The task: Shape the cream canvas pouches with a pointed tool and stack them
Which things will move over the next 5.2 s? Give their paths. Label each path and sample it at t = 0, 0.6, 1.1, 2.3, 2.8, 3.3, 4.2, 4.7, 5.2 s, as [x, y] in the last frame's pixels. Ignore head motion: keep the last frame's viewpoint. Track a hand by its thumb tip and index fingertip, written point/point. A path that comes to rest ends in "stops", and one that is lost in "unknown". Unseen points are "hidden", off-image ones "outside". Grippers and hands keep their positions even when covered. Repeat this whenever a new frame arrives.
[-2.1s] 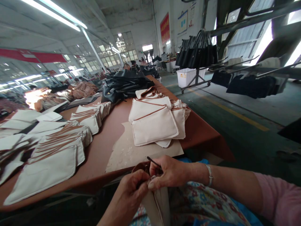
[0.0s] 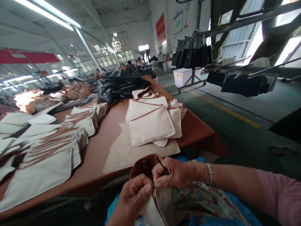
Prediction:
thin dark pointed tool: [162, 164] [157, 154] [155, 162] [158, 191] [166, 155] [149, 171] [146, 153] [113, 143] [160, 87]
cream canvas pouch with brown trim: [155, 195] [154, 196] [154, 199] hidden hidden [150, 206] [142, 195] [126, 163] [140, 86]
right hand: [156, 189]/[160, 188] [151, 170]/[154, 180] [154, 185]/[155, 184] [168, 195]/[180, 213] [170, 165]/[169, 179] [155, 193]/[153, 193] [143, 173]/[140, 161] [113, 169]/[115, 159] [151, 90]/[152, 91]

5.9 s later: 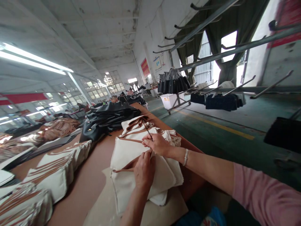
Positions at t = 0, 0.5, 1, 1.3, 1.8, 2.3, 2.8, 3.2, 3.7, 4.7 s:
thin dark pointed tool: [149, 133] [144, 151] [137, 165] outside outside outside outside outside outside outside
cream canvas pouch with brown trim: [141, 182] [136, 215] hidden outside outside outside outside outside outside outside
left hand: [152, 157]/[152, 155] [126, 217]/[126, 222] unknown
right hand: [146, 140]/[144, 142] [148, 156]/[147, 154] [140, 171]/[138, 167] outside unknown

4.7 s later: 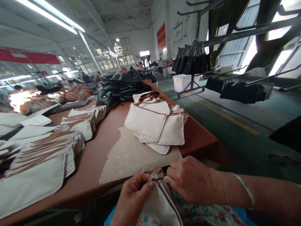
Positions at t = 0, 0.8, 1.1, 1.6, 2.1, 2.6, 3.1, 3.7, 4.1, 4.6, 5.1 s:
thin dark pointed tool: [160, 179] [156, 178] [158, 163] [158, 161] [157, 158] [157, 156] [159, 159] [161, 164] [163, 168] [166, 163] [169, 161]
cream canvas pouch with brown trim: [159, 203] [171, 210] [169, 209] [166, 209] [158, 207] [157, 200] [159, 203] [163, 204] [162, 206] [163, 204] [166, 202]
left hand: [156, 181]/[153, 187] [161, 185]/[160, 193] [158, 183]/[156, 189] [157, 184]/[155, 190] [153, 180]/[152, 186] [155, 175]/[151, 184] [159, 174]/[165, 184] [160, 186]/[159, 194] [159, 186]/[153, 197] [159, 183]/[155, 196] [165, 197]/[158, 208]
right hand: [167, 181]/[173, 183] [168, 181]/[167, 183] [167, 171]/[169, 171] [166, 170]/[171, 173] [155, 189]/[150, 180] [157, 174]/[153, 175] [163, 181]/[160, 185] [158, 180]/[166, 184] [161, 189]/[166, 188] [162, 189]/[165, 188] [167, 187]/[166, 188]

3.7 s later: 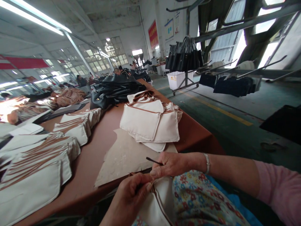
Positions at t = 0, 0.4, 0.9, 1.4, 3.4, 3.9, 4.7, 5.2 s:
thin dark pointed tool: [155, 162] [158, 166] [160, 161] [162, 159] [149, 155] [141, 162] [152, 155] [150, 157]
cream canvas pouch with brown trim: [158, 201] [157, 202] [157, 201] [159, 198] [145, 175] [130, 182] [154, 192] [156, 196]
left hand: [155, 184]/[154, 191] [153, 184]/[148, 195] [152, 181]/[150, 194] [157, 194]/[152, 205] unknown
right hand: [152, 178]/[161, 181] [155, 187]/[161, 185] [157, 186]/[160, 185] [159, 184]/[160, 185] [148, 174]/[147, 171] [129, 193]/[135, 184] [147, 170]/[152, 172] [152, 177]/[150, 176]

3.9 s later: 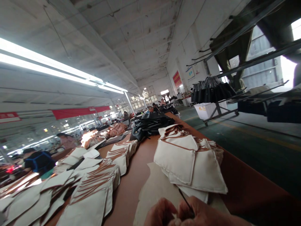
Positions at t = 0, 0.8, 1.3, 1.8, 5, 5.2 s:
thin dark pointed tool: [186, 201] [195, 197] [193, 200] [210, 214] [174, 148] [176, 149]
cream canvas pouch with brown trim: [176, 222] outside outside outside [166, 132] [166, 132]
cream canvas pouch with brown trim: [174, 160] [174, 160] [174, 160] [174, 160] [171, 160] [174, 172]
right hand: outside [192, 214]/[198, 222] outside outside [181, 156]/[180, 155] [177, 165]/[178, 165]

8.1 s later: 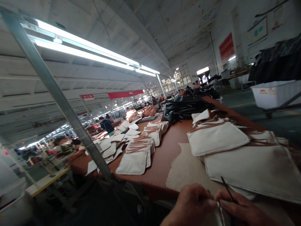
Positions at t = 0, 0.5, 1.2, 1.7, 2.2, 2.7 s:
thin dark pointed tool: [229, 190] [231, 195] [226, 186] [234, 186] [246, 199] [261, 223]
cream canvas pouch with brown trim: [217, 216] outside outside outside outside outside
left hand: [215, 208]/[214, 207] [227, 217]/[221, 218] [228, 205]/[226, 212] [230, 202]/[232, 218] [242, 221]/outside [249, 220]/outside
right hand: [221, 203]/[219, 212] [220, 207]/[225, 214] [227, 210]/[228, 206] [237, 214]/[233, 210] [240, 215]/[236, 215] outside

